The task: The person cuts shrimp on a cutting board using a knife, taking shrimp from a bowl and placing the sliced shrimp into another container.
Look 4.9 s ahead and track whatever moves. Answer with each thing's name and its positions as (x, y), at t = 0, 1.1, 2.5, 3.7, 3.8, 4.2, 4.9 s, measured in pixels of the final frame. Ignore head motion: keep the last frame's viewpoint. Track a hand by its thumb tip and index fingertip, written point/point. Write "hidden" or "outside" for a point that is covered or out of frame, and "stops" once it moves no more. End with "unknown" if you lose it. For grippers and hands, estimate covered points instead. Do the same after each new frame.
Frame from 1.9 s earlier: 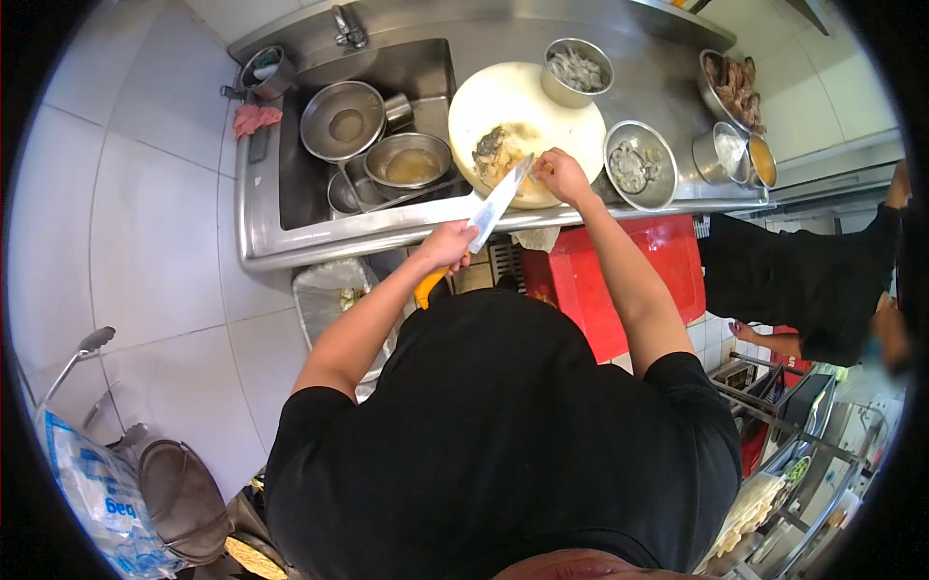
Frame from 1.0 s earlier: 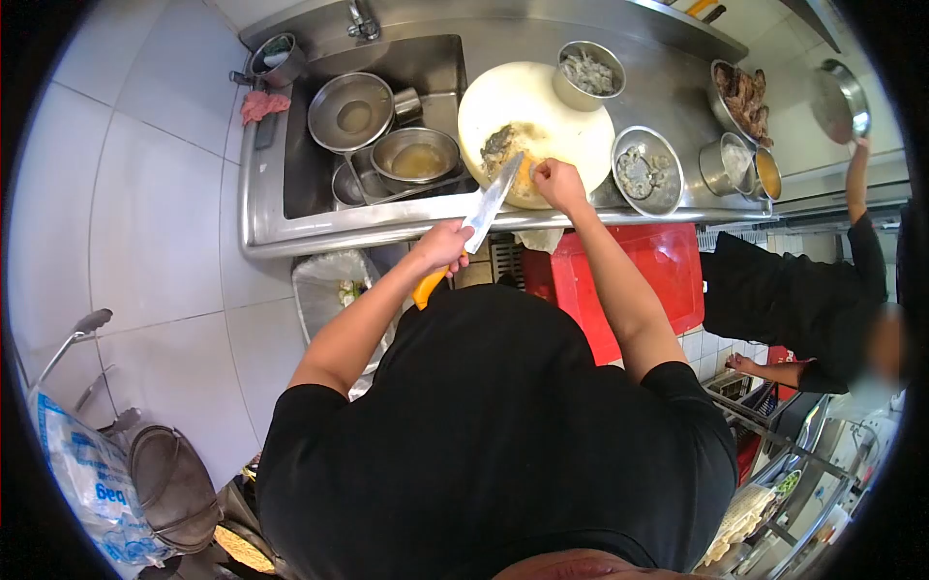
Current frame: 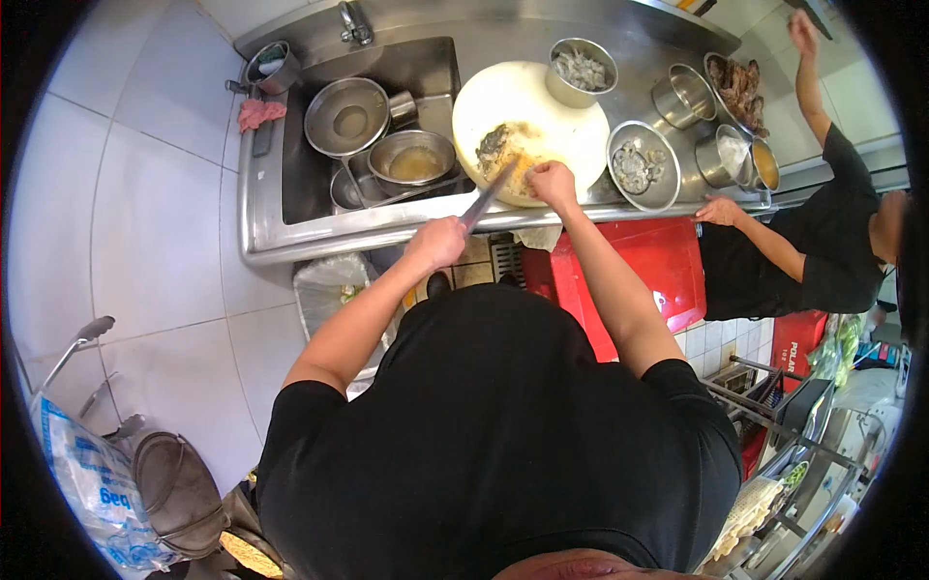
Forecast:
chef's knife with yellow handle: (470, 219) (474, 209) (481, 194) (475, 230) (474, 234) (466, 217) (472, 225)
left hand: (461, 218)/(452, 228) (465, 213)/(455, 226) (479, 196)/(476, 208) (470, 232)/(469, 244) (465, 235)/(464, 248) (460, 219)/(459, 232) (463, 226)/(459, 238)
right hand: (527, 172)/(531, 176) (533, 172)/(532, 168) (550, 161)/(552, 155) (536, 161)/(537, 158) (537, 161)/(539, 160) (543, 172)/(542, 163) (534, 174)/(540, 172)

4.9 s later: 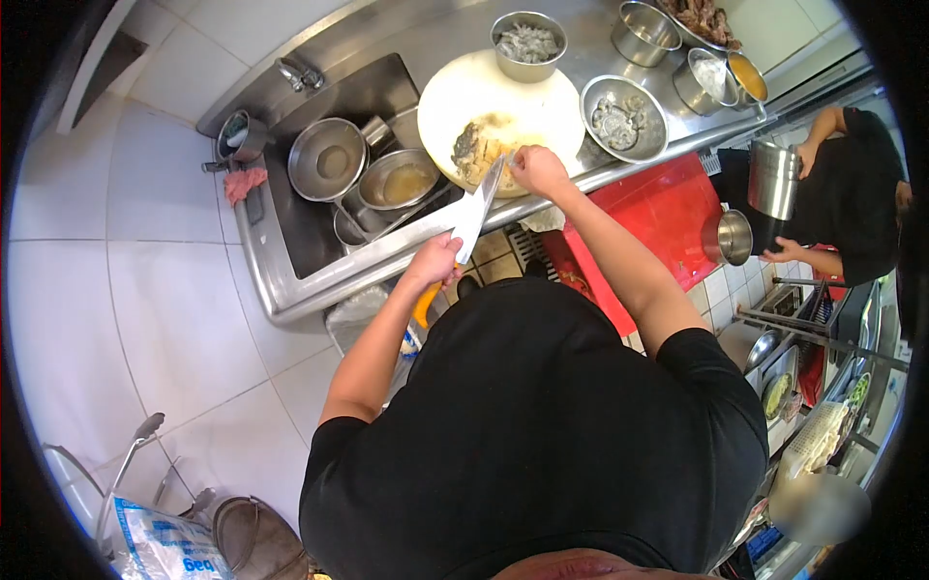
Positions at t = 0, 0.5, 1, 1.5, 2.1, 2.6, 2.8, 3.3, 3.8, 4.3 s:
chef's knife with yellow handle: (467, 232) (466, 218) (478, 205) (487, 208) (467, 204) (471, 217) (475, 207) stops
raw peeled shrimp: (509, 158) (530, 35) hidden hidden hidden hidden hidden hidden hidden hidden
raw peeled shrimp: hidden hidden hidden (612, 125) (519, 144) (510, 162) (510, 156) stops
left hand: (459, 236)/(459, 248) (459, 227)/(451, 235) (471, 215)/(465, 227) (488, 210)/(485, 221) (469, 212)/(465, 217) (471, 219)/(471, 228) (473, 209)/(475, 220) stops
right hand: (514, 163)/(520, 159) (534, 41)/(545, 47) (610, 136)/(617, 134) (612, 132)/(615, 128) (524, 156)/(523, 146) (517, 170)/(517, 162) (515, 163)/(512, 157) (636, 88)/(664, 76) (675, 110)/(677, 107) (521, 162)/(532, 147)

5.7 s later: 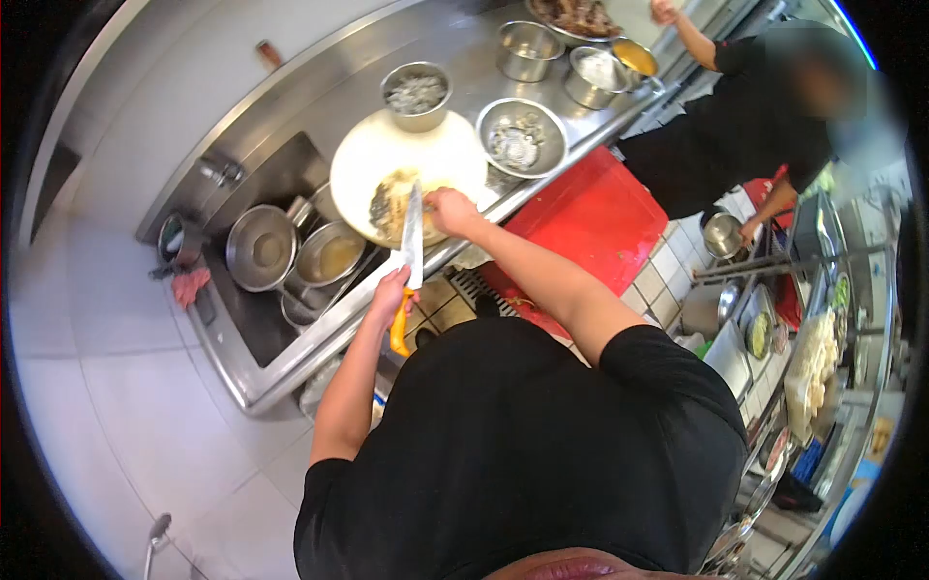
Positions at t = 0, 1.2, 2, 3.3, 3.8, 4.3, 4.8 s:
chef's knife with yellow handle: (412, 261) (411, 272) (387, 292) (385, 268) (412, 268) (434, 250) (391, 249)
raw peeled shrimp: (427, 204) (426, 204) (430, 207) (442, 217) (459, 107) hidden hidden
raw peeled shrimp: hidden hidden hidden hidden hidden (517, 152) (429, 197)
left hand: (408, 262)/(414, 274) (409, 273)/(414, 285) (384, 296)/(391, 307) (382, 280)/(375, 288) (404, 278)/(400, 291) (427, 259)/(421, 269) (388, 252)/(392, 262)
right hand: (436, 208)/(426, 200) (434, 205)/(426, 198) (435, 206)/(431, 198) (451, 213)/(452, 205) (468, 113)/(470, 109) (518, 159)/(522, 160) (439, 194)/(432, 182)

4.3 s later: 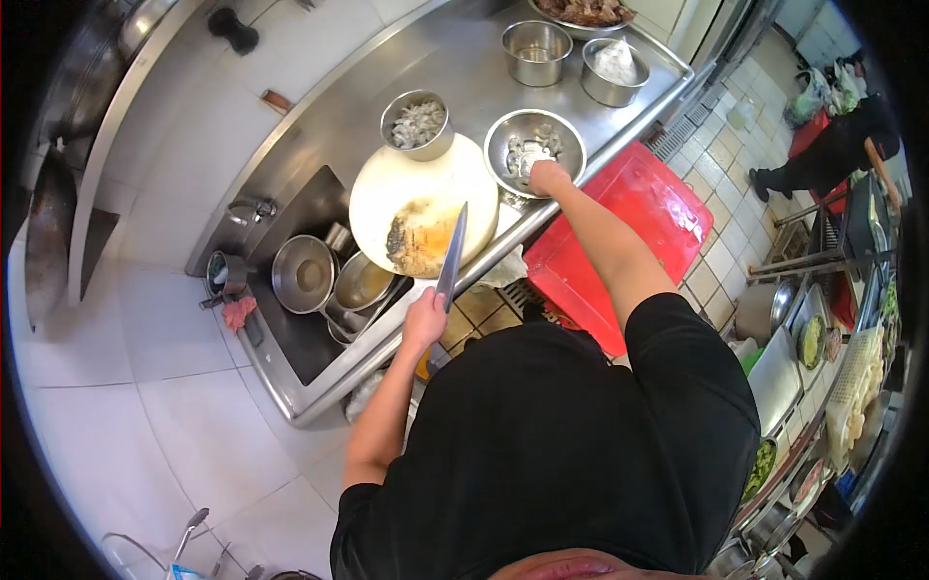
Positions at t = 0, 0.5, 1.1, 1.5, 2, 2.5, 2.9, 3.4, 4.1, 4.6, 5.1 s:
chef's knife with yellow handle: (446, 283) (405, 284) (434, 292) (436, 313) (407, 319) (405, 301) (407, 301) (437, 292) (417, 295) (424, 304) (430, 288)
raw peeled shrimp: (533, 168) (436, 231) (443, 235) (441, 232) (443, 233) (455, 239) (429, 186) hidden hidden hidden hidden
raw peeled shrimp: hidden hidden hidden hidden hidden hidden hidden (526, 161) (499, 152) (445, 227) (447, 232)
left hand: (438, 293)/(435, 301) (401, 288)/(407, 295) (429, 293)/(437, 301) (431, 318)/(441, 322) (404, 323)/(415, 327) (404, 309)/(405, 317) (404, 306)/(405, 318) (430, 304)/(427, 315) (413, 298)/(413, 309) (419, 308)/(426, 317) (427, 287)/(433, 297)
right hand: (533, 176)/(540, 175) (446, 228)/(439, 215) (447, 233)/(443, 230) (443, 232)/(447, 230) (446, 234)/(442, 227) (459, 238)/(460, 232) (433, 183)/(438, 175) (525, 169)/(531, 161) (491, 158)/(496, 154) (452, 231)/(446, 222) (451, 231)/(448, 225)

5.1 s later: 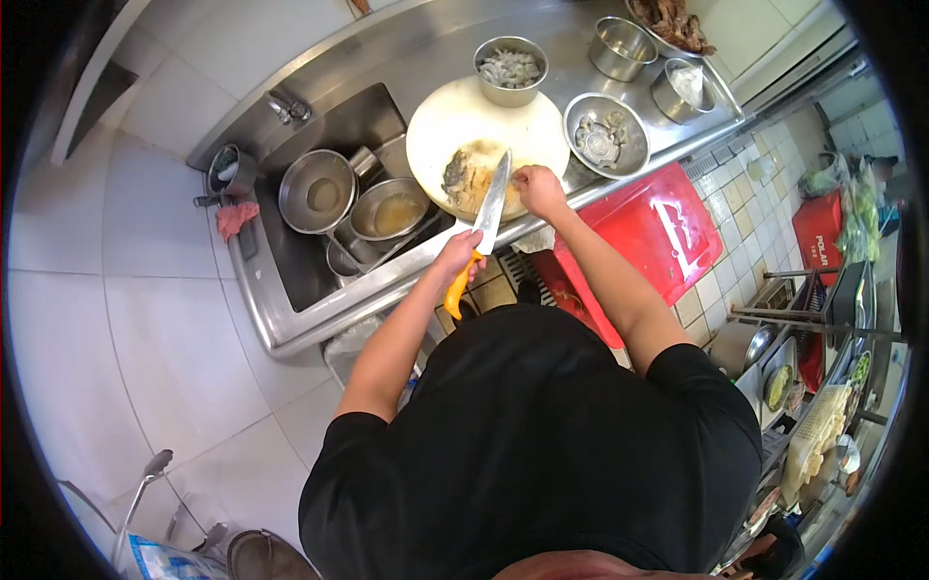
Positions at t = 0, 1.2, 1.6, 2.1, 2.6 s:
chef's knife with yellow handle: (485, 231) (468, 240) (474, 255) stops
left hand: (482, 229)/(484, 241) (461, 245)/(460, 259) (468, 258)/(471, 269) stops

